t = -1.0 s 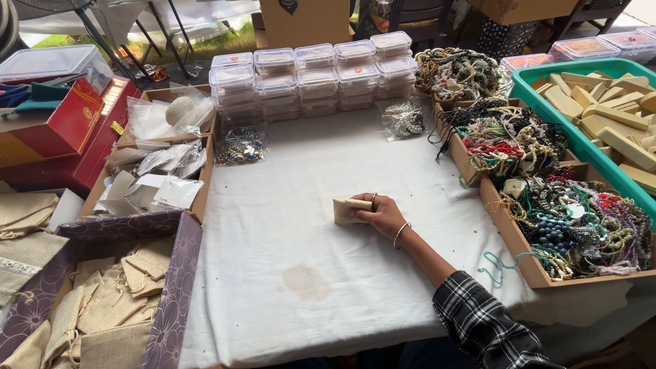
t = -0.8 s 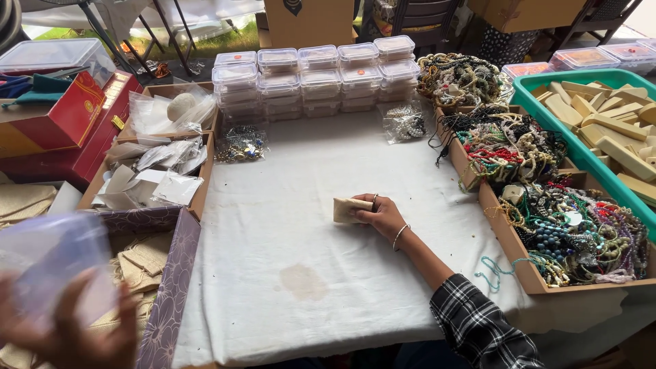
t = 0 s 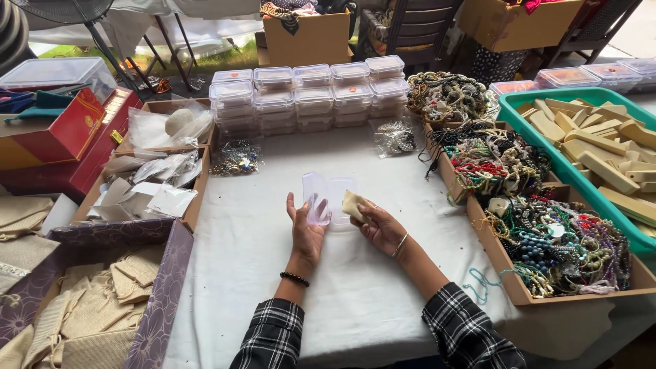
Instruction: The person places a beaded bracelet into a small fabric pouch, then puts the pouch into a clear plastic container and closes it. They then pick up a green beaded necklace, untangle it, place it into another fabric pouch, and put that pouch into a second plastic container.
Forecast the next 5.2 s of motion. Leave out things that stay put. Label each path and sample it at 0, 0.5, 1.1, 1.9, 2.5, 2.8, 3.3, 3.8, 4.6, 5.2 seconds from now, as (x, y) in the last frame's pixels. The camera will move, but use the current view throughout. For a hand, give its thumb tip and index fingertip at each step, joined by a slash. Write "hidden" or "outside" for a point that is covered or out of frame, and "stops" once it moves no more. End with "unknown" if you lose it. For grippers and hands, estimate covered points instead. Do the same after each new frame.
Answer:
small beige fabric pouch: (354, 205) (353, 209) (344, 214) (347, 212) (342, 210) (342, 208) (337, 208) (342, 202) (347, 205) (346, 211)
small clear plastic container with lid: (328, 201) (352, 212) (349, 207) (352, 205) (347, 201) (341, 203) (337, 207) (342, 201) (347, 203) (345, 209)
left hand: (310, 205)/(291, 193) (347, 233)/(329, 192) (348, 221)/(327, 192) (351, 220)/(328, 193) (341, 211)/(331, 197) (332, 207)/(323, 196) (308, 199)/(313, 191) (330, 210)/(319, 184) (331, 210)/(323, 192) (329, 209)/(326, 193)
right hand: (360, 206)/(352, 200) (361, 210)/(359, 202) (349, 220)/(354, 214) (361, 210)/(356, 199) (355, 211)/(353, 193) (356, 210)/(361, 188) (348, 229)/(346, 210) (361, 212)/(359, 192) (368, 206)/(371, 190) (365, 211)/(364, 193)

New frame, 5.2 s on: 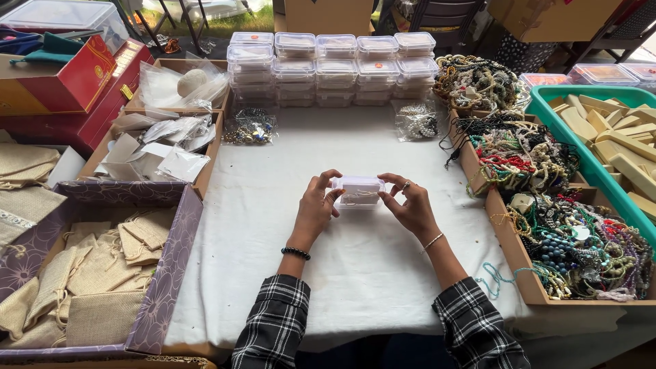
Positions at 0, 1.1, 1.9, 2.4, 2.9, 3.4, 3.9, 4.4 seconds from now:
small beige fabric pouch: (359, 193) (359, 194) (357, 193) (358, 192) (359, 180) (311, 93) hidden hidden
small clear plastic container with lid: (359, 191) (359, 192) (357, 192) (358, 191) (359, 180) (310, 91) (291, 60) (294, 59)
left hand: (342, 189)/(340, 173) (340, 191)/(339, 173) (334, 188)/(339, 176) (334, 192)/(342, 175) (352, 207)/(354, 200) (353, 211)/(353, 207) (360, 227)/(352, 231) (361, 217)/(358, 216)
right hand: (379, 195)/(380, 177) (377, 194)/(384, 172) (375, 196)/(383, 178) (372, 198)/(373, 173) (368, 192)/(365, 184) (317, 100)/(319, 102) (301, 67)/(302, 66) (312, 88)/(303, 66)

